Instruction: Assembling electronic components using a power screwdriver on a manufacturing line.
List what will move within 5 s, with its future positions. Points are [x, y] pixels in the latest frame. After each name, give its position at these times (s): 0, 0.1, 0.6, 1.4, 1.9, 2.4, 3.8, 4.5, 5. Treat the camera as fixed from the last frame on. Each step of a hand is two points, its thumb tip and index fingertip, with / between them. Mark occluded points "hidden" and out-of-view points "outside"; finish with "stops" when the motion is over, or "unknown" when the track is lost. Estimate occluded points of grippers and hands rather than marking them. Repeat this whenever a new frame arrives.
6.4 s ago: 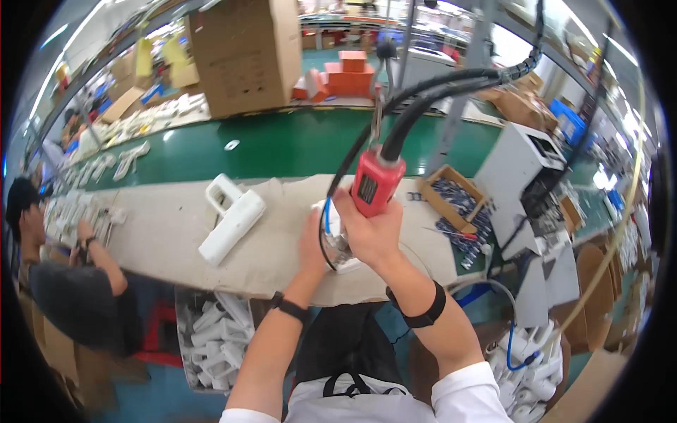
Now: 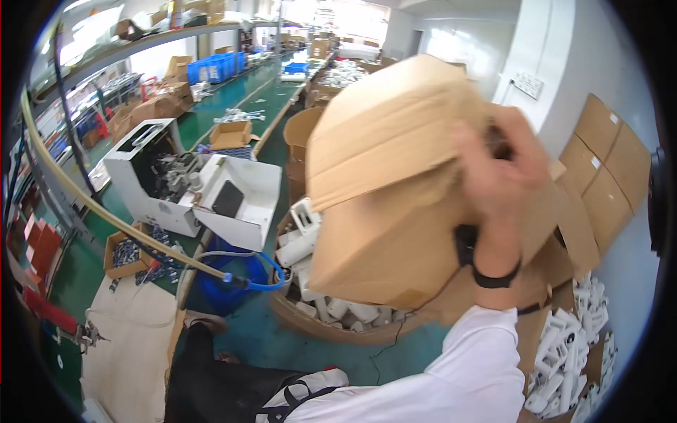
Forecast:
red power screwdriver: [51, 312] [51, 312] [51, 312] [51, 312] [51, 312] [51, 312] [51, 312] [51, 312] [55, 283]
empty brown cardboard box: [407, 185] [441, 202] [465, 216] [408, 209] [418, 200] [436, 77] [386, 145] hidden hidden
left hand: outside [261, 404]/[248, 394] [376, 319]/[375, 239] [452, 359]/[447, 350] [525, 353]/[519, 342] [440, 131]/[453, 57] outside unknown
right hand: [473, 126]/[484, 115] [443, 159]/[458, 145] [389, 332]/[398, 326] [387, 296]/[380, 293] [395, 212]/[390, 213] [407, 147]/[405, 150] [308, 282]/[301, 269] [115, 339]/[90, 292] [57, 308]/[54, 289]

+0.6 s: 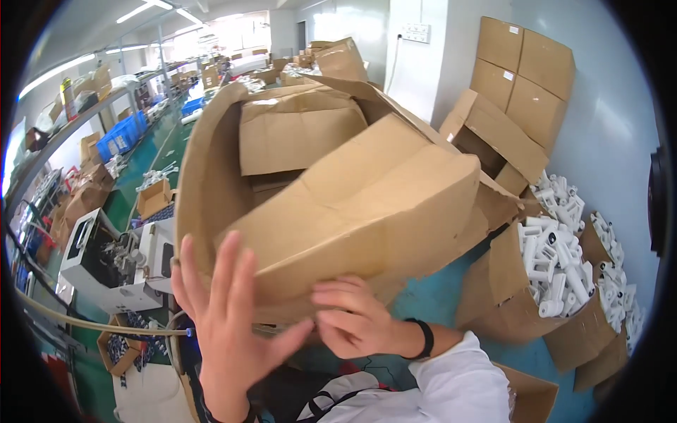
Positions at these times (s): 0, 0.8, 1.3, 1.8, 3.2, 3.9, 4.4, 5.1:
empty brown cardboard box: [333, 196] [305, 204] [302, 195] [277, 76] [258, 158] hidden hidden hidden
left hand: [297, 319]/[241, 260] [383, 329]/[369, 323] [455, 298]/[441, 291] [264, 138]/[241, 71] unknown
right hand: [325, 322]/[322, 316] [339, 284]/[334, 283] [305, 209]/[303, 210] [291, 146]/[293, 148] [252, 306]/[242, 298] outside/[102, 394] unknown

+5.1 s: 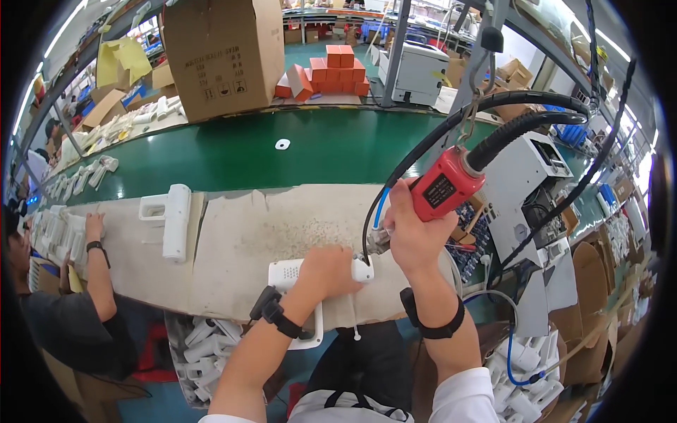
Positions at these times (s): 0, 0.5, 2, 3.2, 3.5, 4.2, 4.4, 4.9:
red power screwdriver: [442, 188] [401, 180] [420, 166] [413, 203] [424, 175] [382, 191] [419, 192] [359, 201]
white plastic gun-shaped housing: [312, 280] [310, 279] [351, 277] [357, 271] [369, 271] [367, 267] [364, 272] [368, 259]
left hand: [360, 286]/[343, 264] [358, 283]/[341, 266] [357, 293]/[335, 256] [353, 279]/[326, 238] [356, 284]/[329, 248] [359, 278]/[334, 249] [358, 280]/[329, 243] [360, 285]/[334, 247]
right hand: [395, 183]/[401, 185] [366, 181]/[369, 196] [375, 165]/[376, 178] [377, 200]/[382, 210] [371, 174]/[376, 185] [339, 186]/[348, 191] [356, 195]/[365, 197] [325, 202]/[334, 209]

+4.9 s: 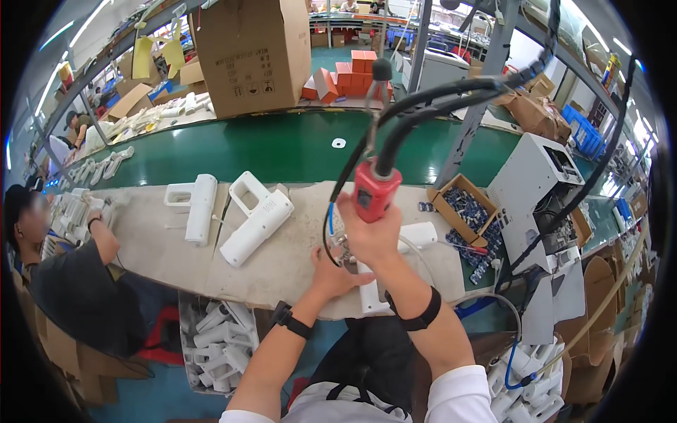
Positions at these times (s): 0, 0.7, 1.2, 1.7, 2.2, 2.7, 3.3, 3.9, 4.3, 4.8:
red power screwdriver: [373, 191] [392, 197] [491, 212] [449, 211] [402, 207] [440, 164] stops
white plastic gun-shaped housing: [381, 254] [381, 257] [373, 229] [368, 232] [359, 238] [303, 257] [434, 402] outside [558, 407] hidden
left hand: [371, 279]/[350, 242] [378, 284]/[354, 245] [368, 255]/[346, 220] [370, 256]/[350, 223] [356, 259]/[347, 226] [299, 271]/[283, 236] [326, 358]/[340, 315] [302, 285]/[300, 265] [288, 286]/[289, 266] [257, 249]/[243, 225]
right hand: [343, 192]/[350, 199] [360, 197]/[364, 202] [443, 205]/[445, 206] [409, 206]/[413, 213] [360, 214]/[362, 221] [432, 208]/[472, 180] outside/[460, 401] unknown

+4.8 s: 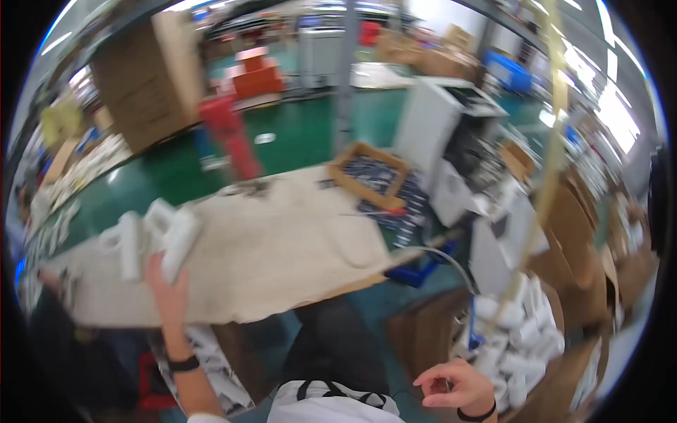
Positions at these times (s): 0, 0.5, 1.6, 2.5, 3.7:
red power screwdriver: [231, 135] [231, 135] [378, 142] [341, 157] [309, 139]
white plastic gun-shaped housing: [176, 233] [181, 236] [246, 271] [249, 270] [274, 263]
left hand: [178, 273]/[158, 254] [206, 280]/[181, 253] [295, 261]/[277, 249] [296, 262]/[274, 246] [283, 280]/[260, 252]
right hand: [424, 403]/[417, 387] [321, 289]/[354, 242] [279, 151]/[287, 147] [258, 162]/[269, 167] [230, 152]/[239, 161]

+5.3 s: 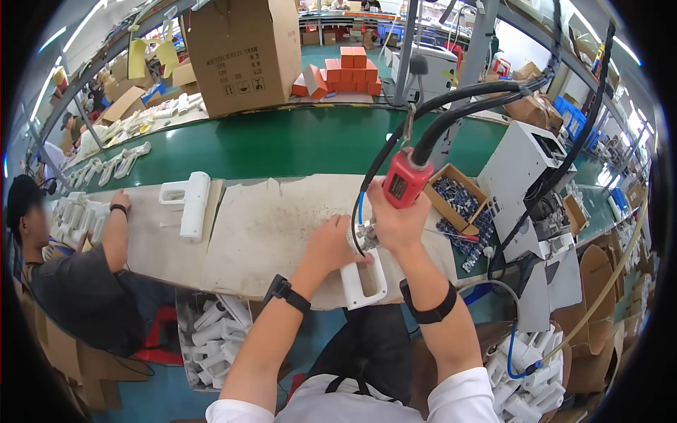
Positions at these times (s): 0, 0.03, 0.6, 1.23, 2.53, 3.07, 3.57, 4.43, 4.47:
red power screwdriver: [405, 180] [410, 179] [449, 168] [480, 179] [424, 179] [439, 150] [383, 152] [364, 178] [364, 177]
white plastic gun-shaped housing: [360, 257] [360, 257] [362, 255] [362, 256] [357, 255] [375, 258] [380, 257] [377, 243] [377, 243]
left hand: [368, 266]/[351, 232] [367, 263]/[351, 230] [366, 259]/[373, 251] [364, 254]/[369, 246] [350, 269]/[324, 232] [367, 273]/[342, 233] [370, 273]/[346, 243] [372, 272]/[350, 233] [372, 272]/[351, 233]
right hand: [371, 184]/[375, 189] [375, 181]/[378, 187] [401, 175]/[400, 178] [418, 178]/[419, 182] [384, 181]/[387, 183] [385, 150]/[389, 156] [352, 155]/[355, 165] [336, 181]/[341, 181] [337, 181]/[342, 181]

